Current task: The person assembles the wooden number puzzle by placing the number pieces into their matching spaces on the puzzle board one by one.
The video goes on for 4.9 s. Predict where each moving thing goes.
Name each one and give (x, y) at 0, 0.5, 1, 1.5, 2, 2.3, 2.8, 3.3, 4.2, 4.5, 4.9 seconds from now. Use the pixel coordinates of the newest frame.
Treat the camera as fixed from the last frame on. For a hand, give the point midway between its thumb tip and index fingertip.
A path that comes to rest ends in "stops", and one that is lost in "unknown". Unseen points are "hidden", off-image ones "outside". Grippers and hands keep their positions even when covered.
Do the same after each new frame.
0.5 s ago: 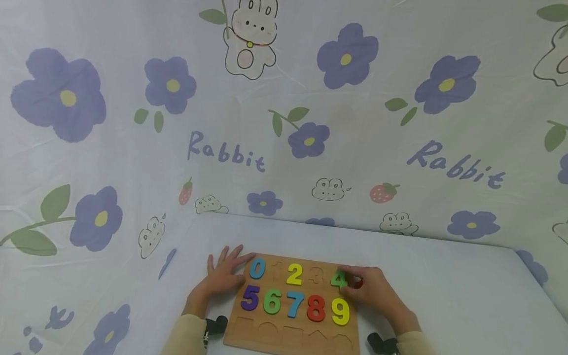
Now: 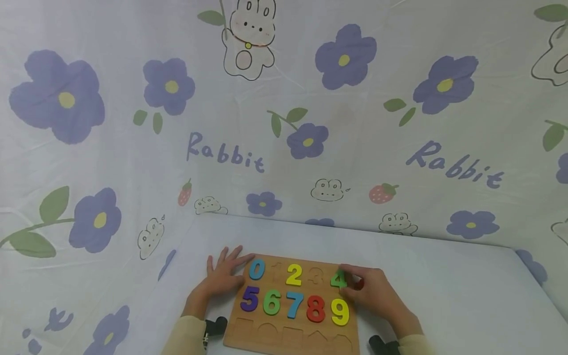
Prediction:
purple number 3 piece: hidden (381, 294) (381, 294) (381, 294) (381, 295) (381, 294) (373, 280) (341, 270) (316, 276) stops
right hand: (339, 269) (358, 268) (379, 278) (378, 281) (373, 284) (373, 283) (367, 270) (340, 260) (315, 265) stops

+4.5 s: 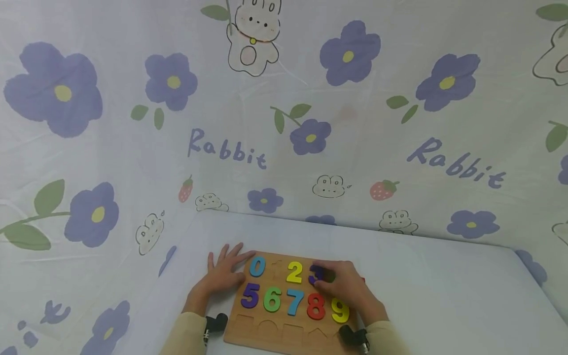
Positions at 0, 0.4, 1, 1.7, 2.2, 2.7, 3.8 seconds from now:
red number 1 piece: (363, 281) (363, 281) (363, 281) (363, 281) (362, 288) (361, 283) (282, 256)
right hand: (315, 264) (315, 264) (337, 264) (359, 277) (357, 277) (355, 272) (285, 250)

